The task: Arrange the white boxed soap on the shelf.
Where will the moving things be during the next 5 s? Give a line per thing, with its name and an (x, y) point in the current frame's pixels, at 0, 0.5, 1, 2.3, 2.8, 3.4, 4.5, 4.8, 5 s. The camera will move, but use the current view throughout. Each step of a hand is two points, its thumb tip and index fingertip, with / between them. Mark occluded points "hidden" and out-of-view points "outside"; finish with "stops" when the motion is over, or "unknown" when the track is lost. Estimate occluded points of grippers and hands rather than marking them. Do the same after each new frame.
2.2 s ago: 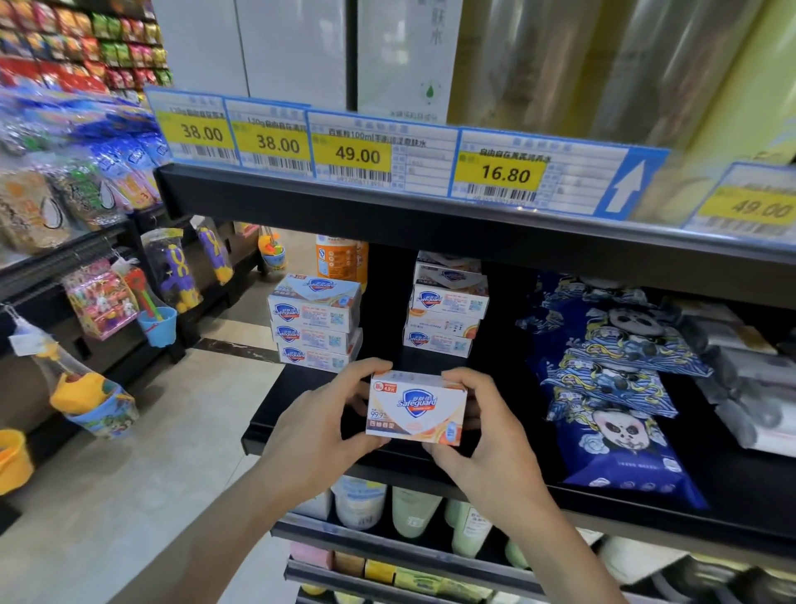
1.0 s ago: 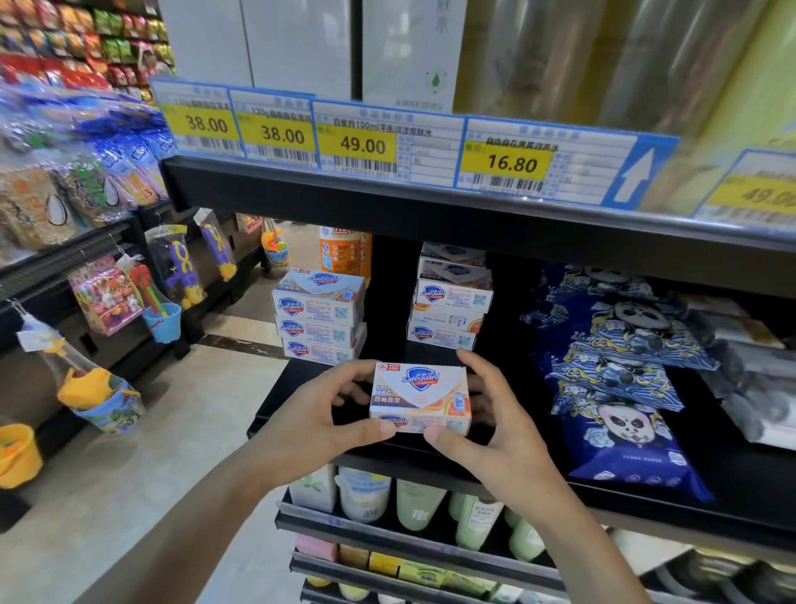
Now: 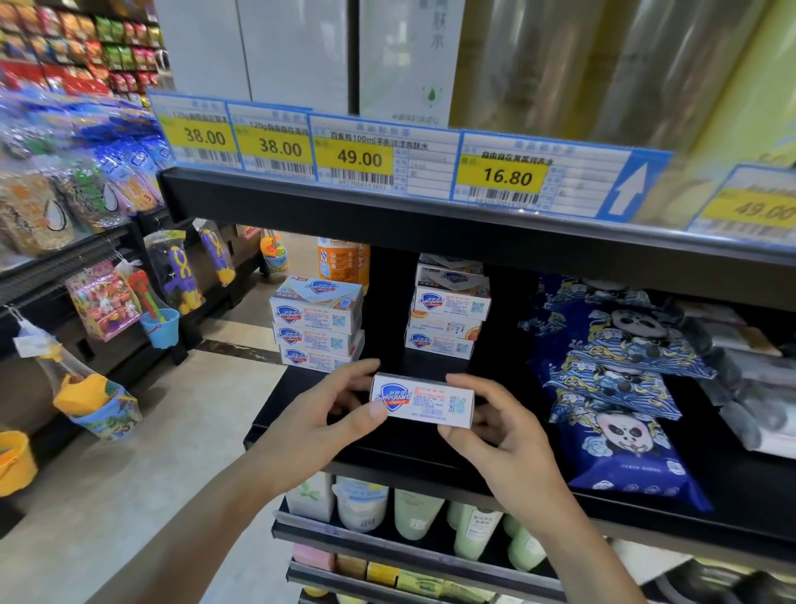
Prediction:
left hand: (383, 407)/(381, 361) (376, 420)/(383, 378) (377, 412)/(384, 383) (378, 392)/(388, 390) (380, 382)/(375, 354) (381, 412)/(380, 372) (389, 386)/(384, 393) (369, 379)/(380, 362) (378, 390)/(379, 355)
right hand: (442, 428)/(447, 381) (439, 420)/(444, 382) (443, 418)/(441, 381) (431, 440)/(449, 371) (433, 431)/(451, 373) (440, 416)/(444, 385) (436, 435)/(443, 380) (439, 425)/(445, 387) (438, 424)/(443, 387)

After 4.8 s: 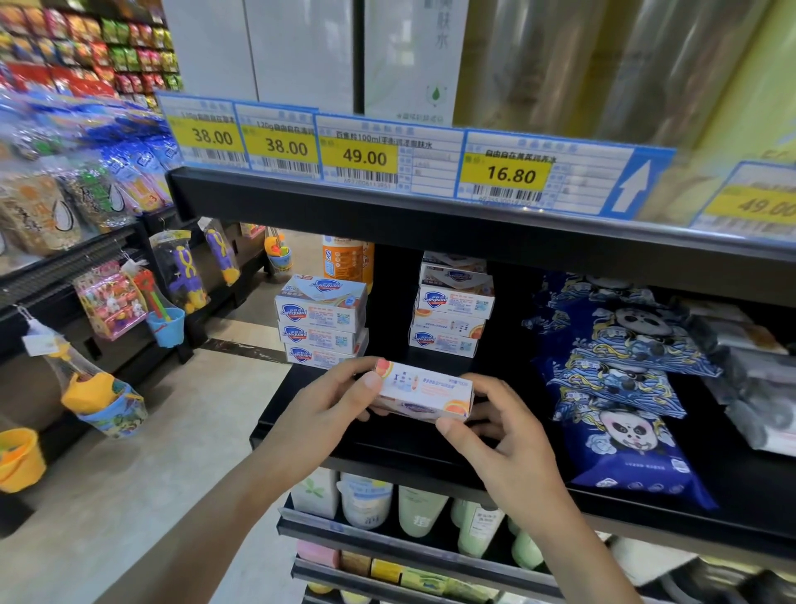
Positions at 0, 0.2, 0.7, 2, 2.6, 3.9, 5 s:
white Safeguard soap box: (423, 392) (421, 391) (417, 397) (413, 358) (311, 277) (321, 279) (321, 279)
white Safeguard soap box: (455, 293) (455, 293) (455, 293) (455, 293) (455, 293) (454, 294) (423, 400)
left hand: (373, 377)/(384, 360) (382, 388)/(383, 353) (380, 407)/(383, 371) (353, 391)/(363, 386) (355, 420)/(358, 391) (372, 408)/(371, 387) (403, 429)/(388, 365)
right hand: (443, 423)/(449, 385) (442, 422)/(447, 385) (439, 417)/(442, 384) (425, 398)/(445, 341) (330, 288)/(349, 267) (453, 319)/(469, 279) (445, 431)/(450, 370)

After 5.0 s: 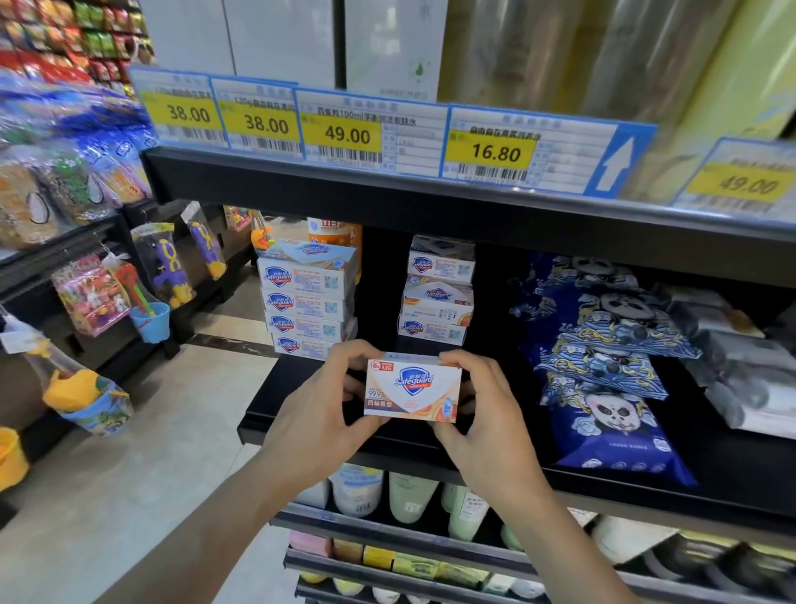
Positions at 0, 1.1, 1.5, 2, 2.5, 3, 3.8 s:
left hand: (392, 416)/(377, 353) (383, 419)/(374, 354) (381, 400)/(368, 349) (381, 377)/(369, 353) (384, 410)/(373, 338) (372, 395)/(375, 350) (381, 385)/(382, 365)
right hand: (434, 417)/(439, 357) (424, 422)/(443, 350) (425, 419)/(444, 342) (426, 412)/(427, 366) (432, 404)/(433, 362) (431, 400)/(432, 357) (422, 421)/(452, 332)

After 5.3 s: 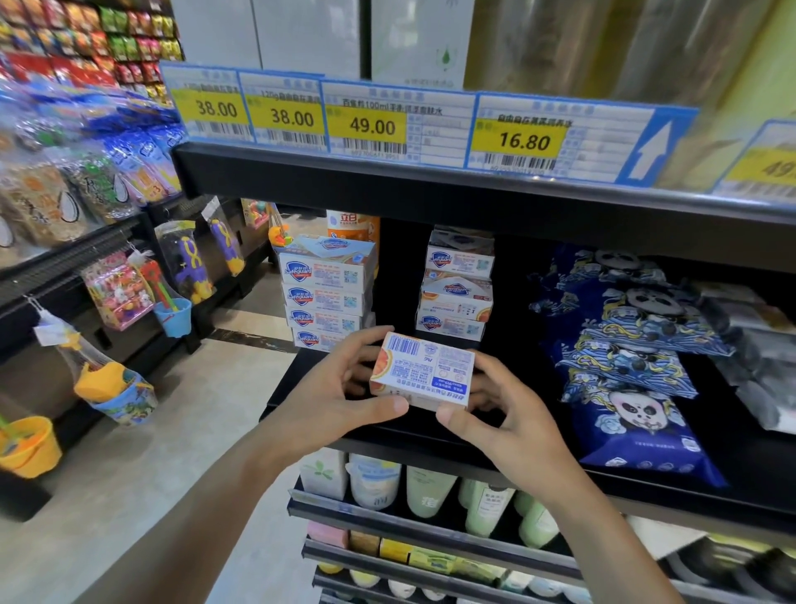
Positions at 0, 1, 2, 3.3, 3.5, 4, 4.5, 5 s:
white Safeguard soap box: (423, 371) (415, 373) (423, 374) (419, 368) (419, 372) (425, 377) (394, 366) (322, 366)
left hand: (403, 406)/(392, 332) (400, 378)/(387, 352) (408, 404)/(381, 312) (391, 374)/(385, 348) (392, 372)/(383, 351) (392, 367)/(388, 364) (324, 411)/(325, 395) (300, 438)/(301, 423)
right hand: (440, 411)/(447, 353) (437, 417)/(466, 338) (447, 403)/(450, 359) (443, 394)/(449, 351) (430, 414)/(466, 333) (443, 421)/(458, 352) (418, 402)/(431, 348) (342, 382)/(373, 327)

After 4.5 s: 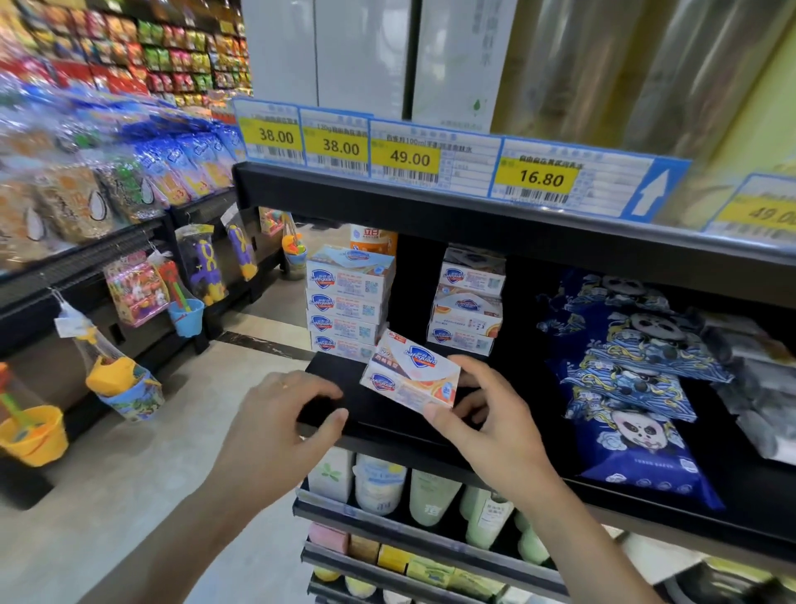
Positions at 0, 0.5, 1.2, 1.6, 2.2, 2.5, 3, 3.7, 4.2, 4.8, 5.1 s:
white Safeguard soap box: (410, 372) (341, 368) stops
white Safeguard soap box: (466, 310) (466, 310) (466, 310) (465, 309) (471, 317) (482, 353) (469, 379) (470, 383) (472, 377) (475, 377) (476, 385)
left hand: (341, 412)/(342, 397) (315, 437)/(317, 422) (414, 426)/(421, 403) (432, 419)/(429, 406) (433, 413)/(437, 377) (452, 402)/(427, 324) (440, 404)/(439, 344) (441, 412)/(439, 348) (443, 407)/(438, 345) (445, 406)/(440, 345) (450, 400)/(445, 352)
right hand: (429, 409)/(444, 358) (357, 386)/(389, 336) (464, 343)/(479, 315) (467, 324)/(484, 290) (474, 339)/(497, 300) (483, 387)/(502, 331) (484, 415)/(510, 348) (484, 418)/(509, 357) (482, 413)/(512, 344) (484, 412)/(517, 340) (487, 423)/(512, 342)

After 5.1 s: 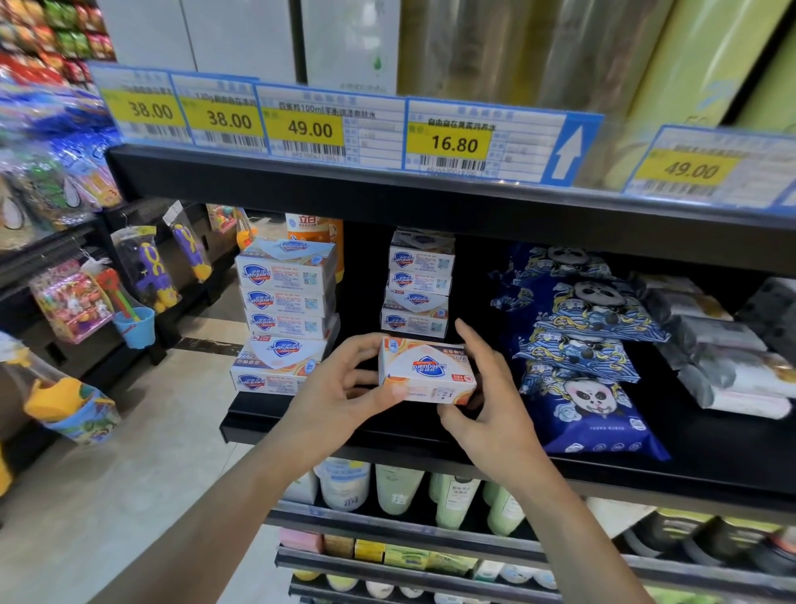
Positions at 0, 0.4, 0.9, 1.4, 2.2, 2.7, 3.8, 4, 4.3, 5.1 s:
left hand: (400, 389)/(392, 339) (398, 381)/(392, 344) (405, 396)/(391, 324) (391, 388)/(393, 338) (397, 378)/(393, 355) (395, 373)/(390, 355) (402, 399)/(384, 323) (401, 395)/(386, 327) (401, 393)/(387, 331) (394, 377)/(388, 352)
right hand: (441, 407)/(460, 323) (441, 402)/(446, 348) (438, 391)/(445, 350) (432, 394)/(436, 358) (427, 402)/(456, 332) (428, 406)/(447, 336) (428, 390)/(443, 351) (429, 387)/(442, 351) (432, 382)/(437, 354) (440, 369)/(427, 357)

